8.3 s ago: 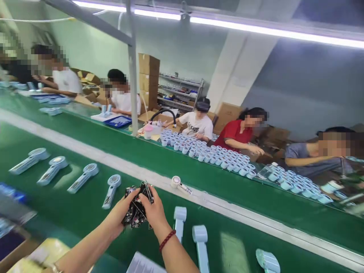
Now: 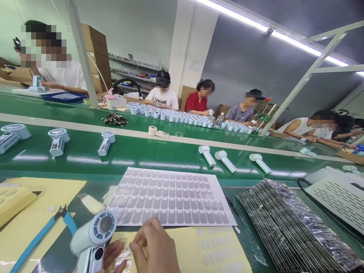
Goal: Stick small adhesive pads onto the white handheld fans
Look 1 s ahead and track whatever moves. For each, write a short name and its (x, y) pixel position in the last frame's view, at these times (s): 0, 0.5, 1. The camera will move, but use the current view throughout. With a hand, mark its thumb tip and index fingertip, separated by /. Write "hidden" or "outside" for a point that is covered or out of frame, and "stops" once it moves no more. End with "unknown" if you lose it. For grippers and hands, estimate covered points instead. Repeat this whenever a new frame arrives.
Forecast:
right hand: (133, 251)/(132, 246) (135, 252)/(137, 248) (123, 267)/(132, 256)

